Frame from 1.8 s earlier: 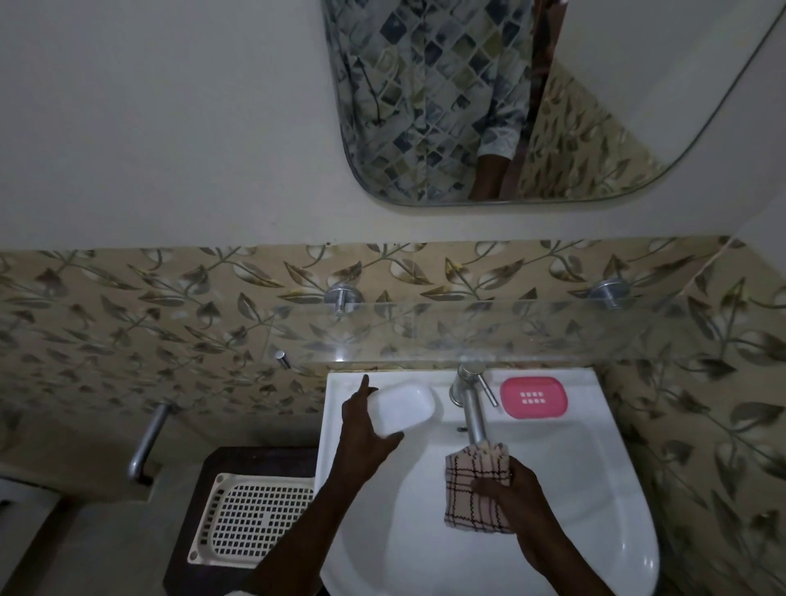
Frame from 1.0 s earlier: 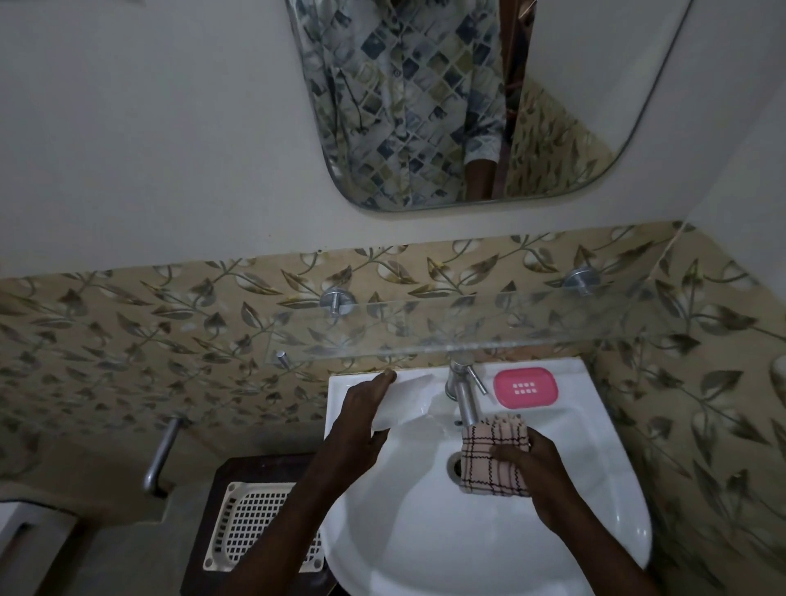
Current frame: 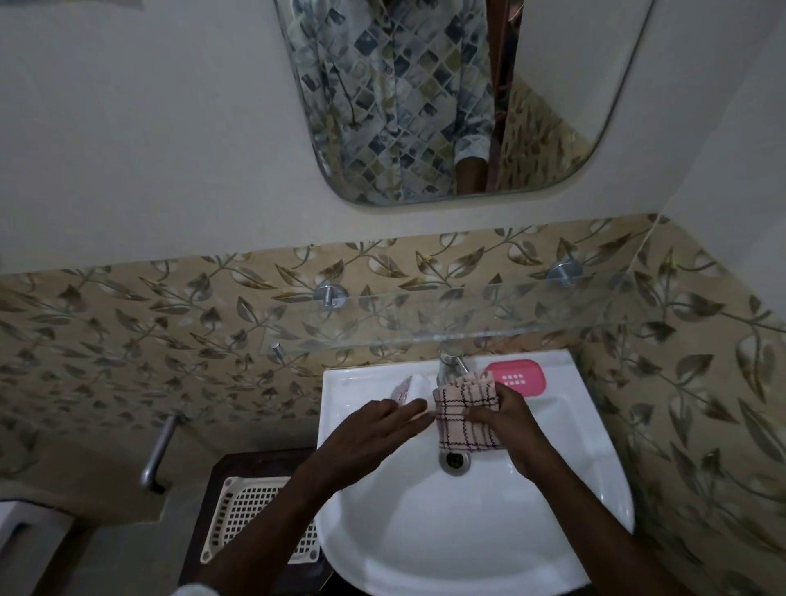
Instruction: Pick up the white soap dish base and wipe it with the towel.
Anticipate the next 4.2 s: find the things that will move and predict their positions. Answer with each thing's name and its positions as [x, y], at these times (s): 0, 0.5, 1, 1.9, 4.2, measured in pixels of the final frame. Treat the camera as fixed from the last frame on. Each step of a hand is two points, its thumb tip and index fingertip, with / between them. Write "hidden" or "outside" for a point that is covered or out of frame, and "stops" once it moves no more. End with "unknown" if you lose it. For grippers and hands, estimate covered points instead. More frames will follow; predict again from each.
white soap dish half with pink label: [404, 397] [412, 398] [386, 401] [386, 431] [391, 439]
beige plaid towel: [468, 414] [464, 408] [427, 408] [406, 429] [393, 405]
left hand: [377, 424]/[426, 401] [388, 429]/[440, 388] [374, 389]/[394, 389] [391, 401]/[414, 414] [397, 389]/[423, 400]
right hand: [465, 411]/[466, 390] [461, 406]/[457, 386] [430, 416]/[428, 390] [423, 427]/[400, 418] [410, 466]/[389, 416]

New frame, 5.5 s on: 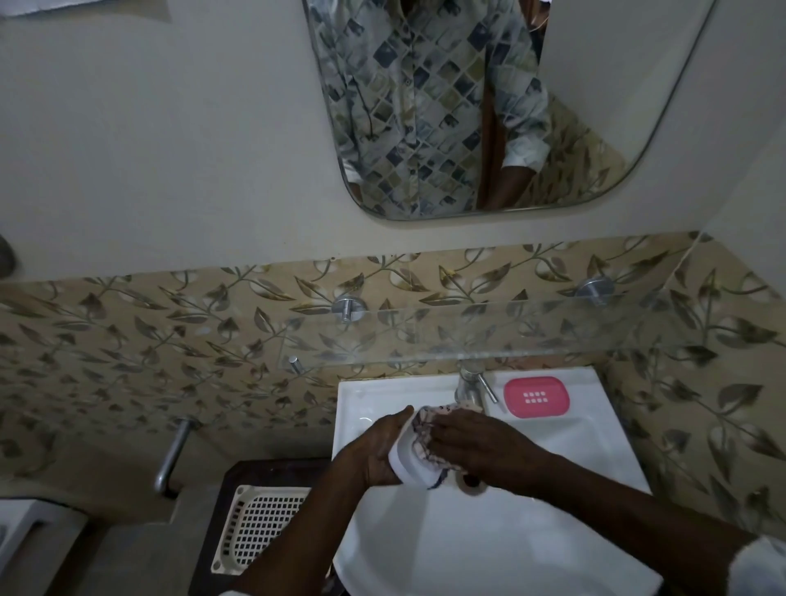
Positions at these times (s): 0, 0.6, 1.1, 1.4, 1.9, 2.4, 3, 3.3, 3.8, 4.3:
white soap dish half with pink label: [413, 452] [415, 438] [420, 426] [434, 430] [414, 428] [420, 424] [427, 419] [425, 423] [422, 429] [428, 422]
beige plaid towel: [431, 435] [421, 458] [440, 428] [441, 447] [500, 420] [419, 434] [462, 429] [424, 434] [451, 416] [446, 406]
left hand: [415, 413]/[439, 436] [402, 396]/[428, 423] [385, 401]/[420, 405] [412, 392]/[444, 414] [413, 426]/[412, 413] [415, 430]/[412, 445] [420, 409]/[421, 398] [414, 429]/[427, 439] [404, 429]/[415, 424] [413, 410]/[424, 421]
right hand: [455, 448]/[436, 442] [427, 465]/[414, 457] [438, 458]/[425, 430] [435, 453]/[424, 435] [497, 413]/[494, 398] [444, 448]/[422, 401] [467, 435]/[446, 400] [447, 431]/[426, 406] [455, 424]/[437, 394] [442, 414]/[436, 390]

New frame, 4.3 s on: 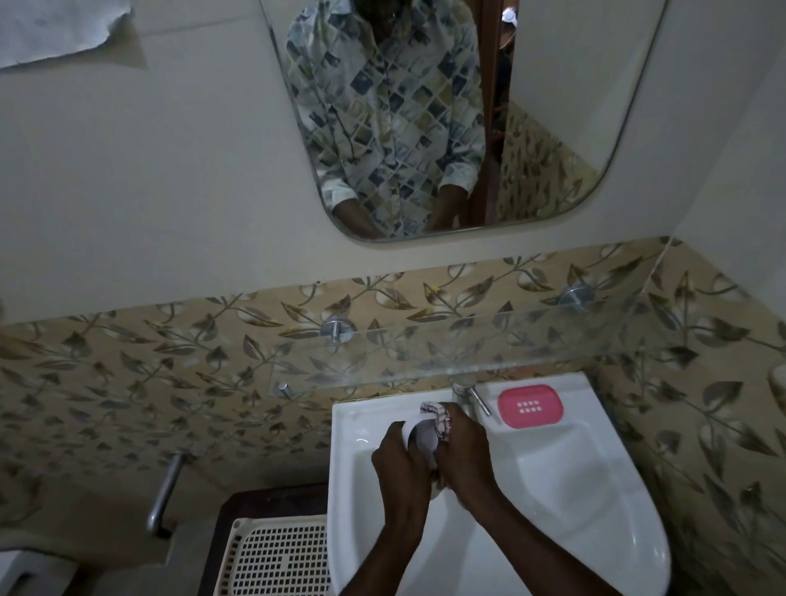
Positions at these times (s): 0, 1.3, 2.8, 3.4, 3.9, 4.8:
white soap dish half with pink label: [422, 440] [396, 437] [392, 447] [363, 448] [370, 448] [435, 437]
beige plaid towel: [440, 423] [412, 454] [435, 444] [438, 436] [406, 411] [408, 403]
left hand: [407, 429]/[419, 440] [387, 421]/[423, 420] [386, 430]/[409, 418] [347, 418]/[383, 414] [364, 444]/[376, 422] [447, 470]/[423, 407]
right hand: [436, 431]/[429, 407] [391, 468]/[403, 417] [432, 430]/[432, 423] [443, 437]/[437, 418] [408, 412]/[420, 387] [442, 423]/[437, 413]

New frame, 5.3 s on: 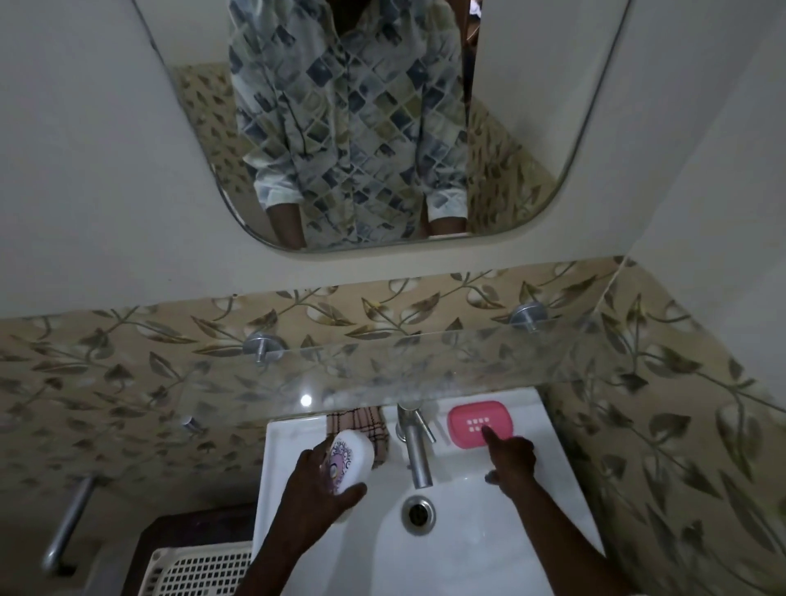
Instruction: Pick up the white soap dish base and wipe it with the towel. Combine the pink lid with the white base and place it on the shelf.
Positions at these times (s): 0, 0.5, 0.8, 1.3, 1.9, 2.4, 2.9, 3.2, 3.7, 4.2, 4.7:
white soap dish half with pink label: [349, 463] [353, 467] [377, 453] [375, 459] [367, 455] [383, 451] [389, 449] [385, 448] [389, 353] [394, 341] [392, 343]
pink soap dish half: [480, 424] [484, 443] [403, 460] [383, 484] [382, 474] [397, 464] [404, 460] [399, 472] [393, 388] [395, 372] [393, 372]
left hand: [364, 487]/[333, 435] [369, 475]/[355, 448] [388, 466]/[378, 434] [378, 474]/[374, 442] [368, 472]/[369, 439] [385, 467]/[384, 437] [394, 469]/[391, 428] [402, 522]/[381, 431] [380, 421]/[350, 347] [381, 400]/[365, 338] [355, 386]/[332, 346]
right hand: [483, 427]/[499, 449] [491, 455]/[500, 437] [400, 451]/[407, 434] [373, 469]/[377, 433] [374, 459]/[373, 431] [385, 450]/[384, 426] [390, 453]/[389, 421] [387, 484]/[400, 426] [408, 396]/[416, 339] [413, 386]/[423, 332] [424, 378]/[443, 330]

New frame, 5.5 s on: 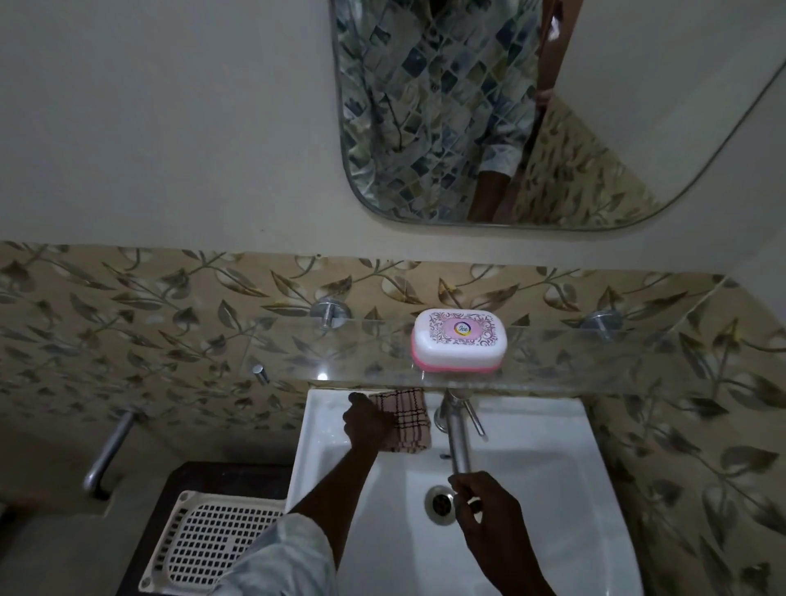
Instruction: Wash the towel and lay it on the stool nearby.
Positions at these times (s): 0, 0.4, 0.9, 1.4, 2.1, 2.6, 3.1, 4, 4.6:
beige plaid towel: [400, 419] [394, 431] [426, 461] [444, 477] [427, 483] [405, 498] [184, 518] [214, 538] [224, 538]
left hand: [392, 418]/[374, 411] [389, 427]/[403, 416] [439, 480]/[425, 427] [431, 442]/[438, 460] [350, 447]/[368, 450] [337, 462]/[345, 471] [146, 513]/[157, 500] [189, 520]/[193, 514] [207, 563]/[208, 530]
right hand: [458, 496]/[449, 482] [432, 441]/[423, 473] [439, 409]/[413, 421] [455, 427]/[421, 441] [452, 459]/[451, 446] [438, 463]/[433, 449] [259, 497]/[246, 477] [264, 541]/[280, 518] [232, 578]/[249, 553]

